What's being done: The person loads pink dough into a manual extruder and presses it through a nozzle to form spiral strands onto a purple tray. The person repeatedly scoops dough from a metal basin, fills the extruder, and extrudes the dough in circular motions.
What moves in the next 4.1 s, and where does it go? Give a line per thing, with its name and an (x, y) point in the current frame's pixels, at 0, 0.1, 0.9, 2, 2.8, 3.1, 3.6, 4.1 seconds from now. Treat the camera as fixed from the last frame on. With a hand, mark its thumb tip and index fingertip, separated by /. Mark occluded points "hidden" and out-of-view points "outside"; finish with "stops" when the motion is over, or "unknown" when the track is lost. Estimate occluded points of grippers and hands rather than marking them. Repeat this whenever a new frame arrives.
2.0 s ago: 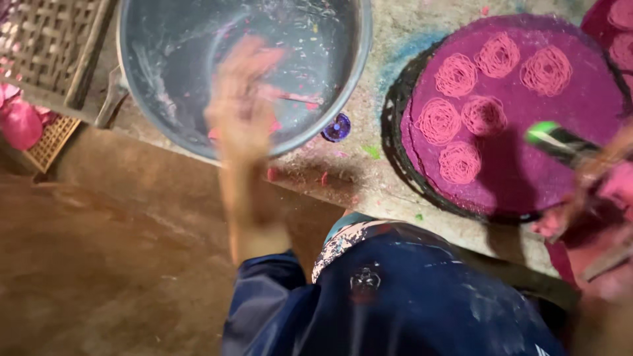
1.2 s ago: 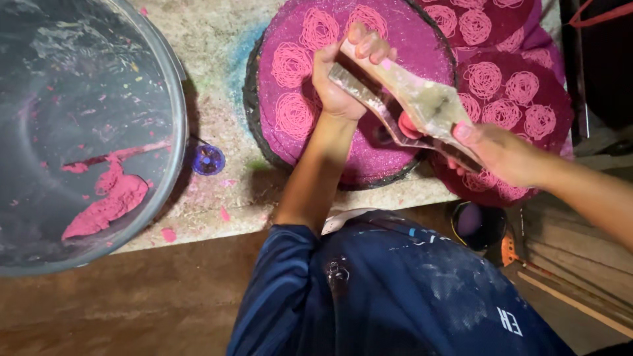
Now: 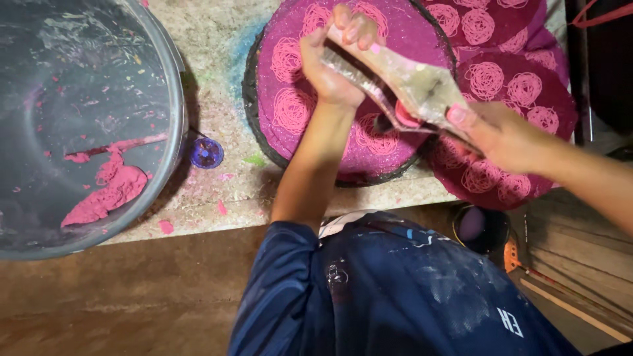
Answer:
extruder barrel with wooden handles and green nozzle: (390, 111) (390, 117) (408, 76) (384, 87) (392, 63) (388, 58) (387, 92) (354, 315)
extruder plunger with wooden handles: (425, 91) (426, 98) (449, 70) (411, 65) (421, 43) (421, 44) (437, 76) (406, 336)
left hand: (322, 30)/(341, 30) (321, 37)/(339, 38) (351, 87)/(355, 70) (304, 7)/(326, 20) outside (363, 63)/(365, 52) (416, 119)/(418, 71) (366, 312)/(381, 282)
right hand: (458, 112)/(467, 146) (457, 113)/(465, 157) (477, 96)/(474, 124) (438, 80)/(448, 111) (448, 66)/(444, 74) (447, 67)/(448, 79) (471, 127)/(458, 131) (450, 320)/(419, 287)

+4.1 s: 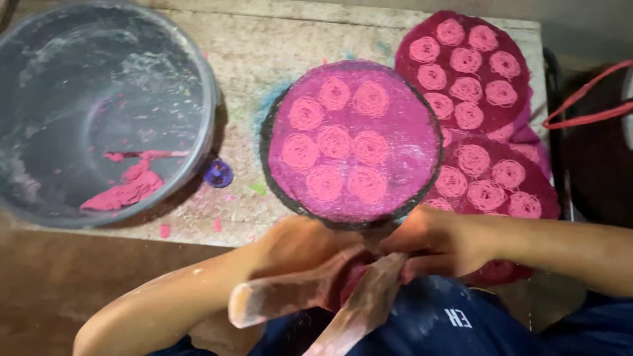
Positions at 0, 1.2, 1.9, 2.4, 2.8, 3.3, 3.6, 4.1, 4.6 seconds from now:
extruder barrel with wooden handles and green nozzle: (331, 280) (83, 155) (49, 162) (53, 174) (46, 173) (48, 166) (38, 167) (34, 161) (18, 149)
extruder plunger with wooden handles: (371, 295) (87, 79) (34, 66) (43, 81) (36, 79) (29, 75) (14, 75) (5, 73) outside
lump of pink dough: (126, 191) (126, 191) (150, 188) (171, 197) (165, 190) (160, 197) (146, 204) (156, 190) (150, 189)
left hand: (343, 279)/(358, 255) (116, 172)/(110, 151) (91, 164)/(75, 148) (98, 174)/(78, 157) (93, 175)/(71, 154) (92, 166)/(74, 151) (83, 168)/(65, 152) (76, 160)/(59, 151) (56, 137)/(20, 115)
right hand: (408, 278)/(389, 258) (83, 104)/(95, 82) (160, 166)/(152, 162) (145, 184)/(136, 180) (172, 161)/(160, 157) (139, 192)/(114, 188) (136, 196)/(119, 200) (139, 209)/(127, 205) (132, 220)/(110, 206)

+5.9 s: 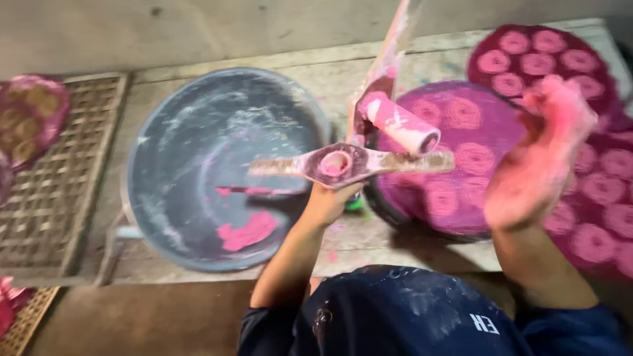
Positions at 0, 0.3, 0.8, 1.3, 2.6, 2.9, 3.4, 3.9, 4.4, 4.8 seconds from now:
extruder barrel with wooden handles and green nozzle: (336, 166) (451, 191) (466, 200) (478, 152) (426, 174) (424, 177) (422, 172) (421, 167) (414, 160) (409, 149)
extruder plunger with wooden handles: (384, 111) (557, 164) (555, 212) (539, 172) (453, 145) (448, 152) (445, 147) (443, 142) (439, 142) (439, 137)
round purple mesh sheet: (455, 158) (455, 158) (455, 158) (433, 153) (421, 140) stops
round black-rimmed tray: (450, 165) (450, 165) (450, 165) (434, 155) (418, 145) stops
left hand: (363, 183)/(360, 159) (466, 218)/(482, 203) (527, 243)/(522, 202) (399, 195)/(359, 171) (367, 133)/(375, 117) (362, 136)/(370, 127) (357, 128)/(368, 125) (355, 122)/(367, 117) (355, 122)/(368, 115) (377, 155)/(391, 154)
right hand: (423, 184)/(407, 141) outside/(572, 93) (555, 233)/(554, 205) (537, 242)/(510, 197) (497, 153)/(479, 178) (483, 161)/(482, 196) (473, 155)/(492, 192) (472, 152)/(487, 185) (468, 148)/(480, 176) (468, 146)/(467, 169)

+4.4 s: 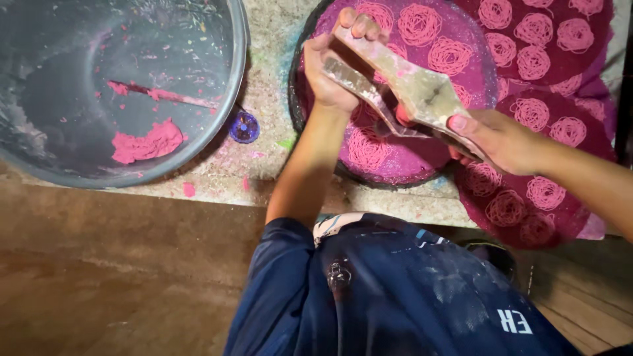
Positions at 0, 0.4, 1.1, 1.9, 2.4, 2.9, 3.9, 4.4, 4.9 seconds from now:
extruder barrel with wooden handles and green nozzle: (390, 115) (385, 93) (438, 126) (439, 117) (438, 115) (448, 112) outside outside outside
extruder plunger with wooden handles: (427, 97) (426, 85) (481, 106) (475, 100) (472, 97) (487, 98) outside outside outside
round purple mesh sheet: (398, 87) (398, 87) (398, 87) (398, 87) (398, 87) (398, 87) (398, 87) (398, 87) (457, 113)
left hand: (325, 38)/(345, 32) (345, 92)/(363, 92) (378, 20)/(406, 41) (375, 19)/(403, 38) (377, 13)/(402, 32) (390, 21)/(443, 27) (287, 179)/(290, 168) (348, 149)/(347, 129) (366, 110)/(360, 101)
right hand: (460, 114)/(458, 149) (459, 110)/(445, 135) (513, 119)/(501, 165) (512, 113)/(516, 156) (514, 110)/(508, 155) (527, 117)/(516, 143) outside outside (532, 109)/(543, 103)

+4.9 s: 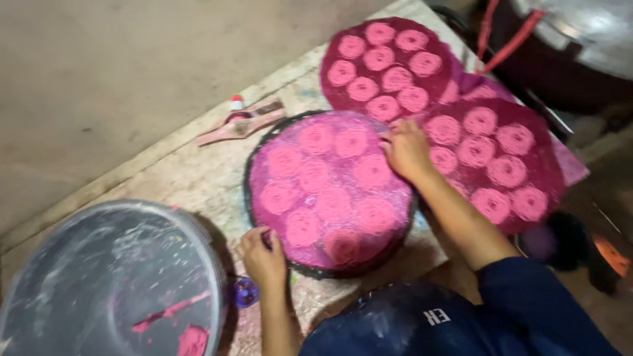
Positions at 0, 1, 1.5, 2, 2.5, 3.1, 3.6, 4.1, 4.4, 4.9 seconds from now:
extruder barrel with wooden handles and green nozzle: (238, 116) (238, 116) (238, 116) (238, 116) (238, 116) (238, 116) (238, 116) (211, 124) (268, 129) (391, 160)
extruder plunger with wooden handles: (240, 130) (240, 130) (240, 130) (240, 130) (240, 130) (240, 130) (240, 130) (200, 138) (288, 121) (418, 164)
round purple mesh sheet: (329, 190) (334, 203) (498, 184) (499, 171) (493, 167) (474, 161) (370, 247) stops
round purple mesh sheet: hidden hidden (312, 195) (312, 195) (312, 195) (312, 195) (312, 195) (312, 195) (321, 202) (278, 204)
left hand: (275, 233)/(267, 230) (259, 226)/(256, 228) (401, 153)/(398, 151) (413, 156)/(408, 143) (363, 180)/(358, 170) (316, 201)/(311, 194) (264, 271)/(257, 266) (224, 324)/(222, 321) (248, 235)/(228, 229) (185, 203)/(178, 200)
right hand: (379, 145)/(382, 136) (378, 147)/(381, 143) (570, 157)/(572, 158) (558, 170)/(564, 164) (458, 118)/(455, 112) (475, 99)/(481, 97) (278, 129)/(272, 113) (225, 143)/(221, 120) (305, 165)/(304, 159) (429, 214)/(430, 208)

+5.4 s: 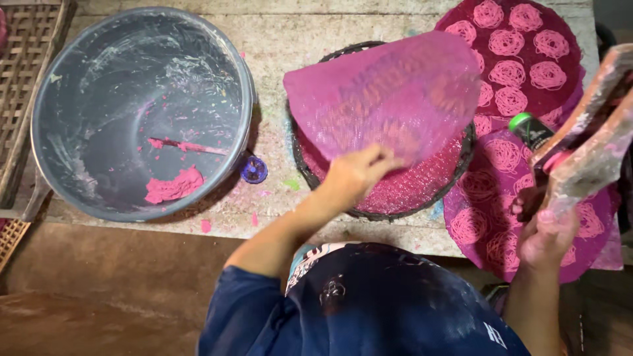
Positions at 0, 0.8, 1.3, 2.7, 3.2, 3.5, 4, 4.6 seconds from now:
extruder barrel with wooden handles and green nozzle: (546, 146) (382, 147) (374, 138) (384, 122) (391, 98) (386, 95) (249, 225) (204, 177)
extruder plunger with wooden handles: (589, 170) (400, 122) (385, 116) (402, 101) (415, 89) (413, 77) (289, 226) (284, 116)
round purple mesh sheet: (386, 99) (369, 87) stops
left hand: (381, 167)/(402, 163) (308, 75)/(324, 87) (304, 76)/(312, 88) (315, 74)/(347, 75) (338, 107)/(350, 110) (342, 134)/(340, 102) (299, 166)/(306, 130) (177, 186)/(202, 178)
right hand: (546, 211)/(546, 187) (423, 123)/(431, 162) (402, 115)/(415, 137) (422, 104)/(432, 123) (432, 100)/(430, 118) (423, 104)/(420, 105) (291, 208)/(274, 150) (288, 75)/(276, 74)

